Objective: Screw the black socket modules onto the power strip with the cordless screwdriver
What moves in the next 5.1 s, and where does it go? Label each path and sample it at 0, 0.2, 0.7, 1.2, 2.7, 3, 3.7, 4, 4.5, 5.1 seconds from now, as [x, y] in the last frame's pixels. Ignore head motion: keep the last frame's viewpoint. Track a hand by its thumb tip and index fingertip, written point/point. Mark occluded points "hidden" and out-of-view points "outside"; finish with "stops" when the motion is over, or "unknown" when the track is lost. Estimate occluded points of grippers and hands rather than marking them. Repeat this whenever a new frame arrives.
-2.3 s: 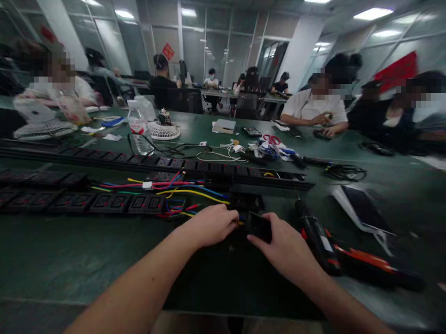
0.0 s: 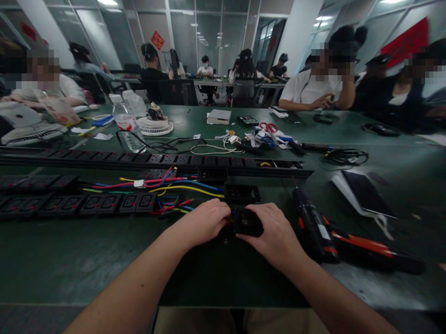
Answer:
black socket module: [247, 223] [247, 222] [255, 218] stops
black and orange cordless screwdriver: [324, 234] [324, 234] [324, 234] [324, 234] [368, 279] [355, 268] [332, 248] [329, 251] [328, 253] [331, 261]
yellow, blue and red wires: [183, 209] [184, 208] [177, 208] [227, 212] stops
left hand: [227, 220]/[227, 224] [227, 223]/[227, 225] [225, 223]/[225, 220] [228, 247]/[225, 243] [230, 195]/[221, 198] [230, 195]/[223, 199] [229, 197]/[227, 194] [229, 195]/[226, 193] [229, 195]/[227, 194] [228, 195]/[231, 193]
right hand: [242, 232]/[245, 211] [241, 232]/[245, 211] [251, 217]/[257, 205] unknown

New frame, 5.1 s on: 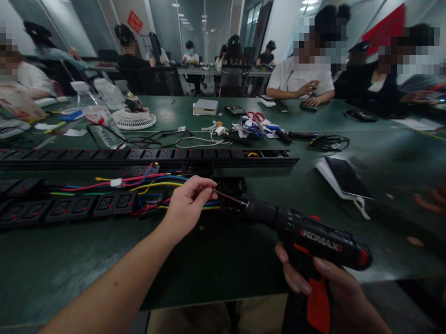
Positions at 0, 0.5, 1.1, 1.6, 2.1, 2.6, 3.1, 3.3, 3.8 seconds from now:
black socket module: [235, 210] [235, 210] [241, 210] [238, 218] [238, 223] stops
black and orange cordless screwdriver: [314, 247] [321, 237] [310, 199] [292, 199] [298, 206] [297, 209] stops
yellow, blue and red wires: [210, 206] [210, 206] [169, 206] stops
small screw: [215, 190] [221, 179] [217, 159] [215, 143] [212, 148] [212, 151] stops
left hand: [212, 189]/[215, 186] [210, 189]/[213, 182] [216, 205]/[217, 204] [215, 212]/[219, 211] [216, 213]/[227, 215] [216, 209]/[220, 214] [217, 214]/[225, 214] [216, 216]/[226, 215] [218, 217]/[235, 210]
right hand: [315, 258]/[283, 258] [324, 244]/[293, 249] [315, 201]/[290, 191] [294, 201]/[272, 196] [303, 213]/[276, 209] stops

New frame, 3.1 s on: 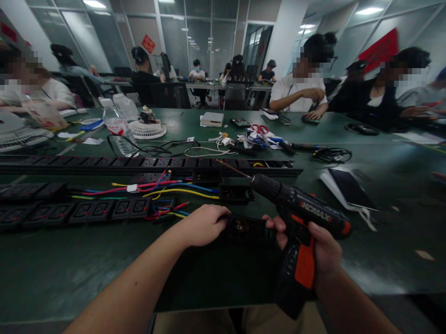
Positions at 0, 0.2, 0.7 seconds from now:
left hand: [226, 221]/[233, 221] [225, 223]/[234, 222] [226, 224]/[243, 217]

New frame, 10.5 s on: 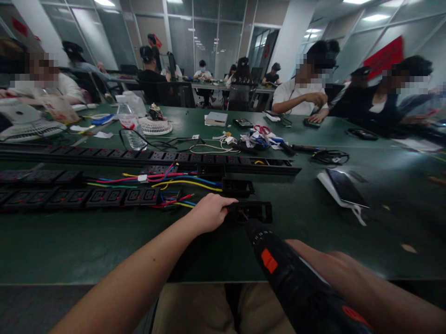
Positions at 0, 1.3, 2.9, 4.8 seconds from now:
black socket module: [249, 212] [250, 212] [250, 212] [248, 202]
yellow, blue and red wires: [187, 203] [187, 203] [187, 203] [223, 202]
left hand: [227, 210]/[240, 205] [226, 210]/[241, 206] [227, 210]/[241, 207] [214, 223]/[219, 221]

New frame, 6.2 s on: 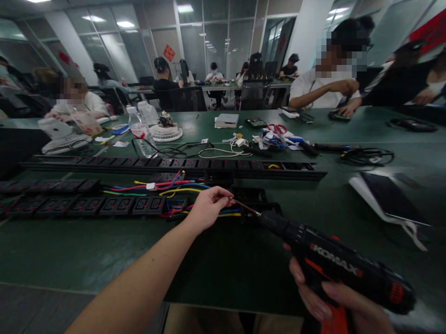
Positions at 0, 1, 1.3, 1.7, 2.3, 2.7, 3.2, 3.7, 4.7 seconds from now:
black socket module: [259, 212] [259, 212] [259, 212] [259, 212] [259, 212] [261, 225] [263, 228] [262, 231] [265, 221]
black and orange cordless screwdriver: [331, 265] [339, 267] [338, 268] [337, 262] [336, 260] [359, 235] [344, 213] [333, 213] [318, 200]
yellow, blue and red wires: [230, 213] [230, 213] [230, 213] [230, 213] [190, 210] [191, 212] [191, 210] [192, 210] [180, 199]
small screw: [233, 199] [236, 200] [235, 198] [234, 196] [234, 196] [250, 164] [261, 155] [245, 161] [246, 149]
left hand: [233, 199]/[232, 196] [233, 200]/[234, 198] [232, 198]/[234, 196] [231, 200]/[233, 193] [232, 210]/[230, 211] [233, 215]/[237, 219] [238, 214]/[239, 225] [236, 219]/[242, 227] [240, 211]/[228, 220]
right hand: [324, 280]/[295, 244] [335, 283]/[303, 248] [335, 284]/[301, 247] [336, 278]/[303, 247] [340, 280]/[302, 246] [364, 249]/[322, 215] [348, 226]/[317, 204] [335, 224]/[308, 207] [313, 209]/[292, 192]

